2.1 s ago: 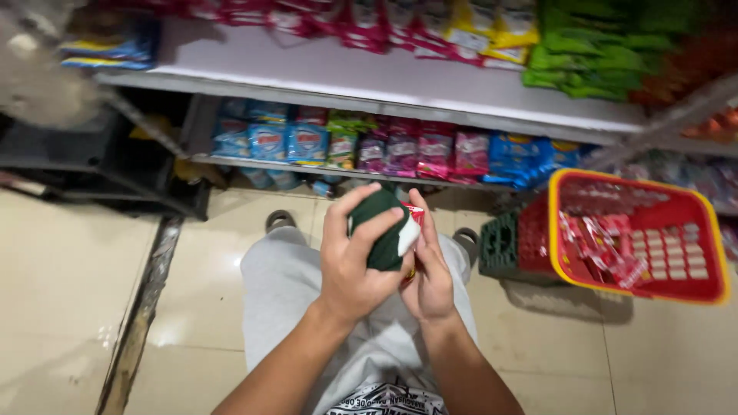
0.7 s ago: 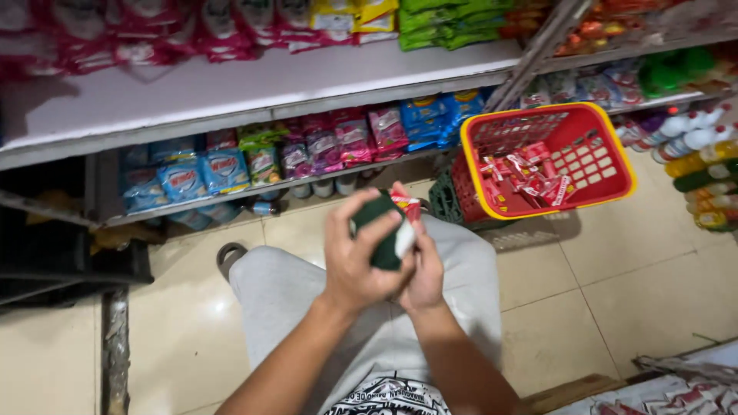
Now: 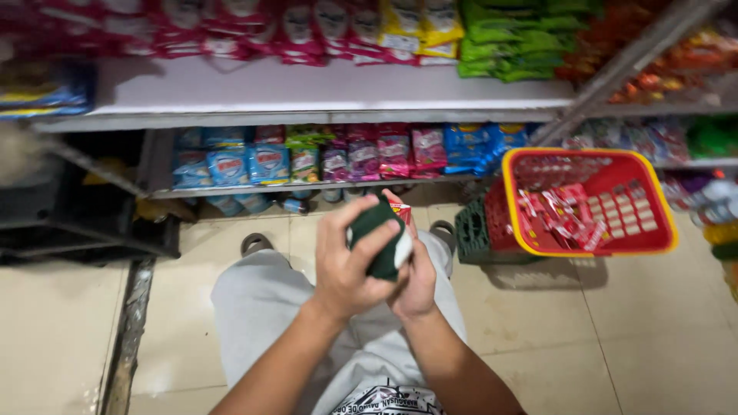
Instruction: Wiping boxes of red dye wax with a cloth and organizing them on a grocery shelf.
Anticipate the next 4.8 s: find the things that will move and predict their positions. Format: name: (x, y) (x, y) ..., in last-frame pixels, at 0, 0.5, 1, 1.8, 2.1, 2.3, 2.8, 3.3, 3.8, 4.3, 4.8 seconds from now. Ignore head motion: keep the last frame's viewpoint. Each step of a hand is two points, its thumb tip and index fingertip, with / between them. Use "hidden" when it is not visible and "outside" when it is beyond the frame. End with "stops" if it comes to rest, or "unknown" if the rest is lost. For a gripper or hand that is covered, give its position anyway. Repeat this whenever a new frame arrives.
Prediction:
dark green and white cloth: (379, 239) (318, 266) (368, 238) (386, 253) (330, 268) (294, 259) (317, 269) (385, 254) (405, 226) (368, 253) (348, 276)
red dye wax box: (400, 216) (341, 208) (420, 217) (421, 224) (366, 217) (334, 215) (361, 220) (427, 235) (433, 243) (357, 212) (370, 226)
left hand: (409, 254)/(398, 223) (351, 269)/(335, 242) (399, 250)/(387, 222) (415, 263)/(406, 235) (364, 279)/(343, 251) (332, 258)/(310, 237) (348, 272)/(333, 248) (413, 266)/(404, 237) (438, 250)/(432, 215) (390, 281)/(396, 240) (379, 286)/(371, 256)
right hand: (412, 230)/(398, 193) (366, 202)/(346, 167) (449, 221)/(438, 181) (454, 220)/(437, 187) (374, 229)/(386, 183) (332, 248)/(348, 196) (362, 234)/(386, 190) (425, 245)/(452, 203) (455, 232)/(436, 205) (410, 209)/(366, 197) (399, 218)/(386, 189)

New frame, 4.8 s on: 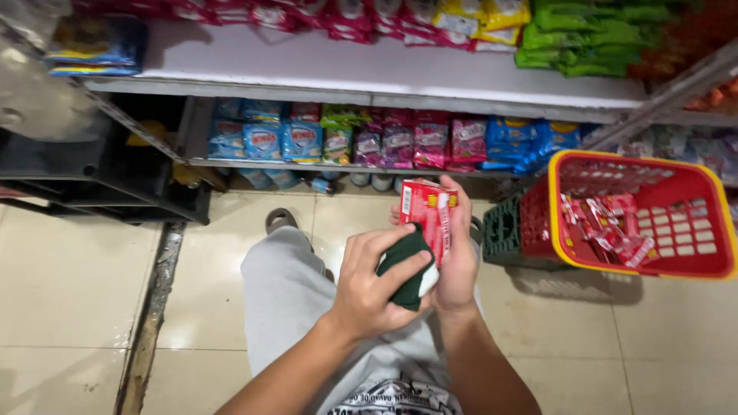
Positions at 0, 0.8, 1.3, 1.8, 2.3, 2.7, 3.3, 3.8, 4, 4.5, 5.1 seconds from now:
dark green and white cloth: (407, 266) (434, 241) (395, 257) (398, 248) (428, 252) (415, 252) (373, 230) (421, 235) (428, 232) (406, 232) (418, 234)
red dye wax box: (428, 217) (480, 211) (438, 214) (429, 232) (474, 232) (451, 218) (404, 199) (446, 203) (452, 245) (430, 254) (442, 258)
left hand: (437, 281)/(434, 249) (460, 256)/(461, 227) (429, 270)/(422, 242) (425, 262)/(428, 230) (453, 268)/(460, 237) (444, 263)/(437, 236) (405, 239)/(396, 212) (446, 256)/(445, 223) (459, 258)/(459, 218) (426, 261)/(433, 220) (441, 267)/(449, 223)
right hand: (461, 212)/(448, 179) (470, 231)/(502, 190) (437, 240)/(458, 196) (414, 258)/(421, 218) (456, 253)/(481, 206) (475, 214)/(458, 202) (412, 221)/(406, 192) (457, 218)/(452, 194) (467, 217)/(445, 209) (438, 217)/(421, 214) (450, 225)/(434, 206)

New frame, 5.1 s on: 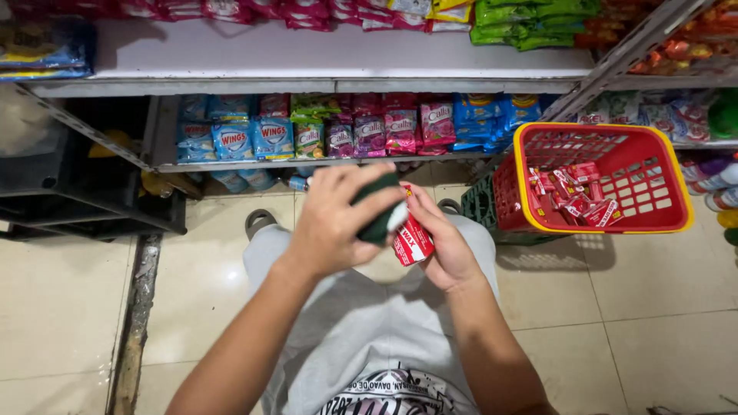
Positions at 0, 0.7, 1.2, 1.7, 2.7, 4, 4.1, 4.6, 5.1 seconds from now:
dark green and white cloth: (378, 207) (383, 211) (361, 205) (402, 232) (334, 231) (341, 213) (349, 220) (387, 211) (390, 234)
red dye wax box: (411, 234) (400, 181) (392, 181) (421, 195) (386, 226) (377, 221) (380, 222) (418, 230) (427, 221)
left hand: (403, 237)/(408, 194) (406, 232)/(414, 198) (380, 218)/(389, 192) (410, 265)/(432, 224) (365, 237)/(355, 210) (375, 235)/(369, 198) (388, 240)/(374, 203) (419, 230)/(414, 194) (420, 255)/(418, 220)
right hand: (415, 200)/(399, 184) (418, 183)/(408, 185) (403, 183)/(398, 189) (434, 197)/(433, 204) (389, 226)/(383, 211) (389, 213)/(376, 213) (390, 214)/(377, 219) (448, 212)/(403, 201) (478, 201)/(407, 183)

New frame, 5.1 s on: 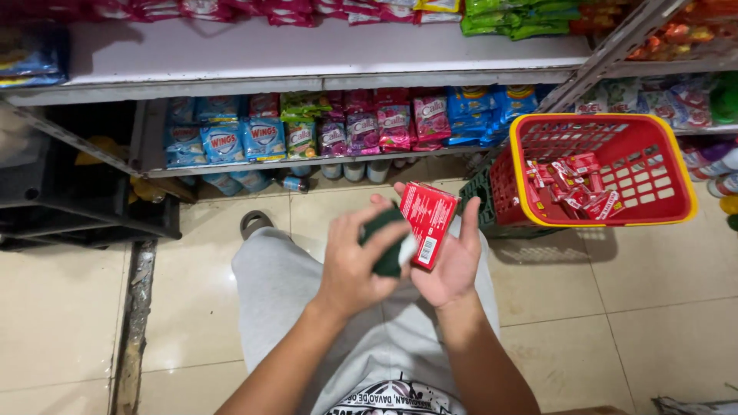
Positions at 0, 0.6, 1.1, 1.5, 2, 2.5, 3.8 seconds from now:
dark green and white cloth: (386, 240) (385, 254) (371, 220) (364, 241) (372, 261) (388, 237) (384, 236)
red dye wax box: (424, 224) (396, 210) (398, 213) (400, 215) (419, 215) (439, 227) (416, 170)
left hand: (417, 259)/(415, 225) (417, 267)/(411, 234) (406, 234)/(393, 198) (396, 248)/(384, 218) (404, 279)/(391, 242) (416, 239)/(403, 211) (421, 250)/(400, 210)
right hand: (476, 202)/(402, 185) (429, 197)/(367, 187) (416, 209)/(381, 204) (435, 192)/(381, 183) (459, 187)/(419, 180) (486, 192)/(450, 196) (417, 211)/(433, 169)

